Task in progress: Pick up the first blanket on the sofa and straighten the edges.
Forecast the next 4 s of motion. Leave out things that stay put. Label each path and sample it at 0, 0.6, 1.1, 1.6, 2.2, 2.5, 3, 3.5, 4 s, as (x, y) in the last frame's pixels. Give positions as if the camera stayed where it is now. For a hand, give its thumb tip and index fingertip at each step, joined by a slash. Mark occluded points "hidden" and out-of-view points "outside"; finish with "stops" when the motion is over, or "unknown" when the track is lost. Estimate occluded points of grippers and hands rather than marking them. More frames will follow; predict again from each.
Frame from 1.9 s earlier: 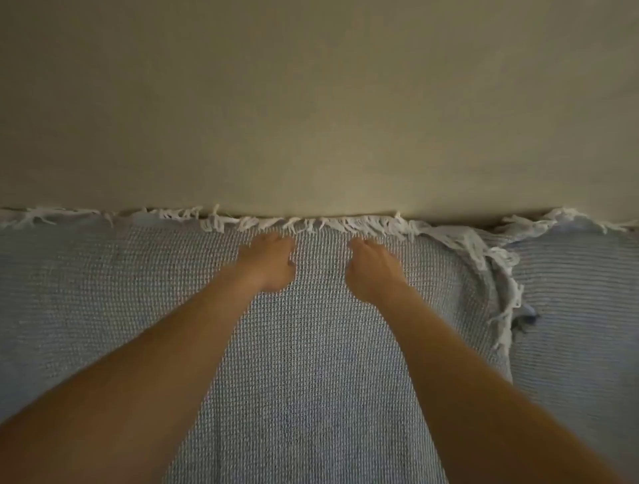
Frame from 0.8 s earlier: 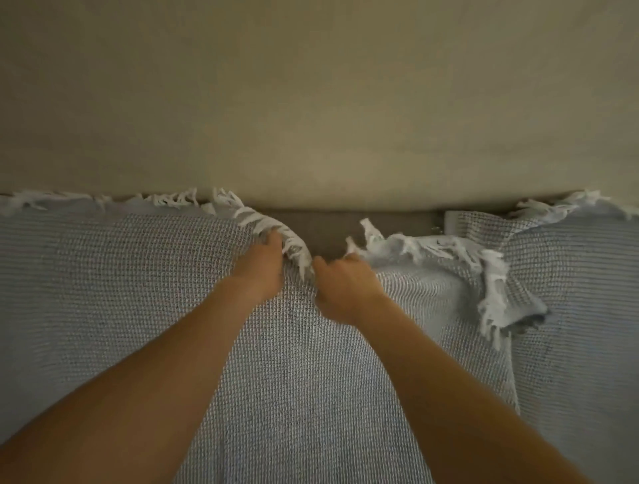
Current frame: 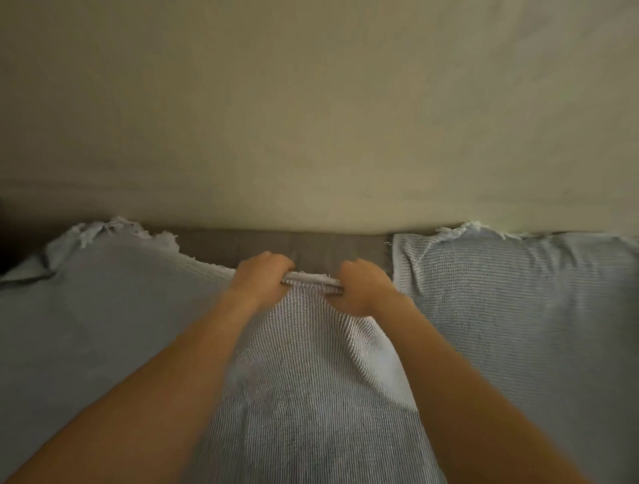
blue-grey fringed knit blanket: (280, 379) (291, 415) (284, 454) (272, 435) (247, 433) (244, 445) (251, 382) (250, 296) (242, 373)
left hand: (289, 282)/(281, 285) (261, 248)/(247, 240) (290, 291)/(304, 305) (259, 348)/(238, 336) (230, 261)/(213, 282) (245, 279)/(225, 297) (234, 252)/(217, 265) (193, 95)/(192, 123) (276, 256)/(263, 266)
right hand: (328, 292)/(349, 290) (380, 240)/(380, 241) (274, 332)/(292, 247) (307, 251)/(309, 260) (278, 272)/(284, 224) (247, 296)/(249, 302) (297, 186)/(277, 154) (309, 84)/(305, 61) (253, 281)/(247, 237)

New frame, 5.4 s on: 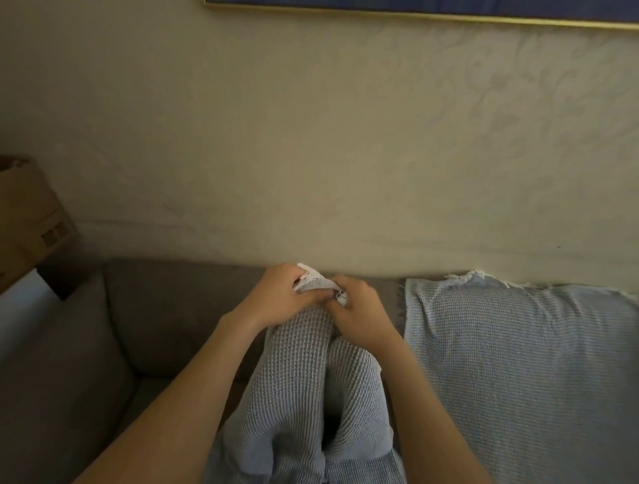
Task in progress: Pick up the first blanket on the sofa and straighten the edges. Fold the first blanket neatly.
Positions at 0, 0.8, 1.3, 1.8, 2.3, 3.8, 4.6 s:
blue-grey fringed knit blanket: (310, 399) (319, 393) (307, 382) (322, 390) (305, 378) (301, 381) (321, 405)
left hand: (332, 291)/(321, 298) (288, 309)/(272, 327) (310, 271)/(313, 282) (300, 318)/(280, 325) (290, 281)/(285, 297) (297, 297)/(269, 305) (321, 301)/(330, 282)
right hand: (327, 296)/(324, 297) (370, 279)/(358, 267) (341, 286)/(344, 250) (339, 281)/(335, 285) (361, 287)/(360, 268) (365, 279)/(363, 273) (332, 308)/(327, 277)

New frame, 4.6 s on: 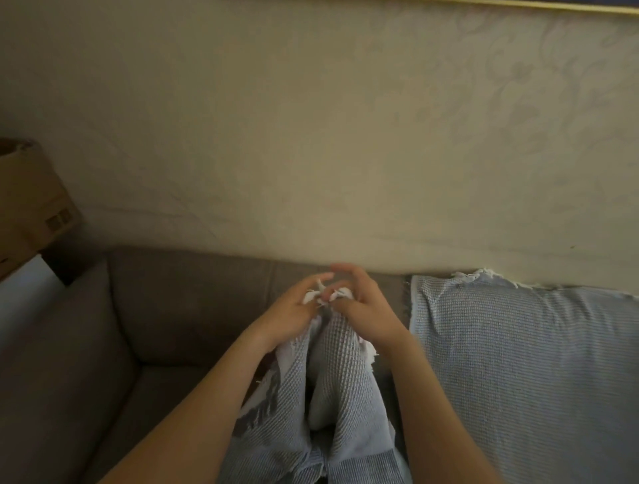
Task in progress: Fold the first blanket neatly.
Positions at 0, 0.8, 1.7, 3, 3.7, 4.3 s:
blue-grey fringed knit blanket: (324, 404) (312, 381) (311, 391) (307, 398) (308, 391) (316, 387)
left hand: (327, 297)/(337, 278) (258, 228)/(254, 223) (320, 293)/(335, 290) (333, 291)/(333, 299) (310, 285)/(317, 278) (313, 296)/(321, 275)
right hand: (338, 304)/(334, 272) (369, 322)/(374, 318) (344, 288)/(352, 289) (336, 305)/(326, 294) (325, 283)/(313, 287) (324, 289)/(325, 274)

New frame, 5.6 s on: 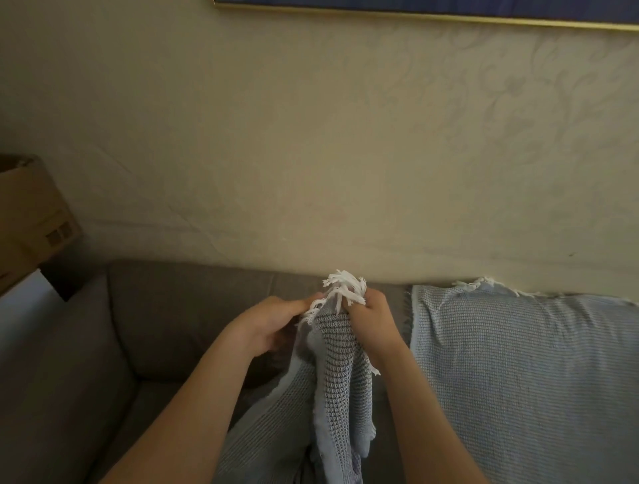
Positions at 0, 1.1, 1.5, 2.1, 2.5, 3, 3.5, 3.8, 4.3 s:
blue-grey fringed knit blanket: (319, 394) (317, 397) (316, 407) (314, 411) (313, 407) (316, 415) (318, 409) (296, 389) (308, 337)
left hand: (326, 296)/(322, 318) (311, 304)/(320, 301) (313, 307)/(324, 296) (314, 304)/(326, 300) (317, 310)/(323, 312) (325, 311)/(329, 305) (304, 280)/(307, 286) (292, 226)/(298, 235) (283, 158)/(292, 158)
right hand: (345, 300)/(337, 311) (321, 297)/(308, 294) (321, 299)/(326, 307) (314, 309)/(305, 308) (334, 291)/(332, 297) (326, 295)/(329, 302) (333, 283)/(348, 274) (296, 318)/(316, 304) (357, 270)/(351, 242)

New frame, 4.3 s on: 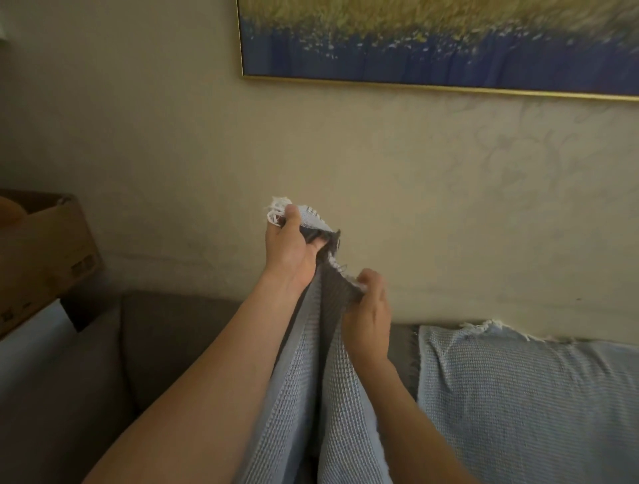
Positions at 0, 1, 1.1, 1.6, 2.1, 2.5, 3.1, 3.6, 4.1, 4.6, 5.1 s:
blue-grey fringed knit blanket: (315, 374) (300, 382) (300, 386) (332, 376) (326, 390) (319, 416) (313, 422) (289, 389) (281, 372) (278, 379) (286, 378)
left hand: (296, 208)/(305, 207) (275, 213)/(280, 212) (272, 215)/(276, 213) (237, 248)/(243, 244) (248, 303)/(247, 297) (313, 323)/(314, 320) (330, 323)/(309, 342) (286, 256)/(274, 278) (275, 231)/(272, 251) (262, 235)/(260, 257) (263, 243)/(262, 265)
right hand: (362, 310)/(356, 283) (328, 352)/(336, 371) (337, 347)/(339, 356) (400, 271)/(392, 263) (347, 290)/(336, 287) (313, 304)/(312, 310) (321, 308)/(321, 316) (323, 351)/(327, 358) (320, 344)/(309, 342) (295, 364)/(309, 381) (324, 357)/(347, 369)

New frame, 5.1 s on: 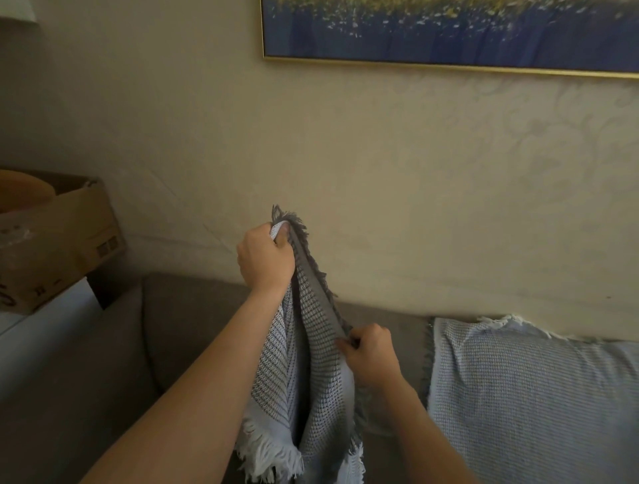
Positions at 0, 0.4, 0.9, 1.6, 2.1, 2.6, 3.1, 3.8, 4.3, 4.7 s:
blue-grey fringed knit blanket: (302, 359) (305, 350) (303, 354) (323, 342) (315, 352) (318, 362) (328, 379) (312, 361) (305, 347) (307, 346)
left hand: (282, 225)/(280, 247) (273, 206)/(273, 235) (256, 197)/(262, 205) (225, 208)/(232, 218) (236, 207)/(236, 210) (327, 245)/(311, 258) (329, 282)/(331, 287) (320, 232)/(308, 251) (284, 221)/(290, 223) (263, 217)/(264, 209)
right hand: (339, 342)/(363, 354) (353, 329)/(359, 333) (362, 332)/(364, 339) (404, 279)/(400, 257) (386, 309)/(375, 294) (379, 266)/(377, 271) (339, 267)/(345, 269) (332, 291)/(341, 299) (348, 299)/(353, 284) (367, 317)/(364, 315)

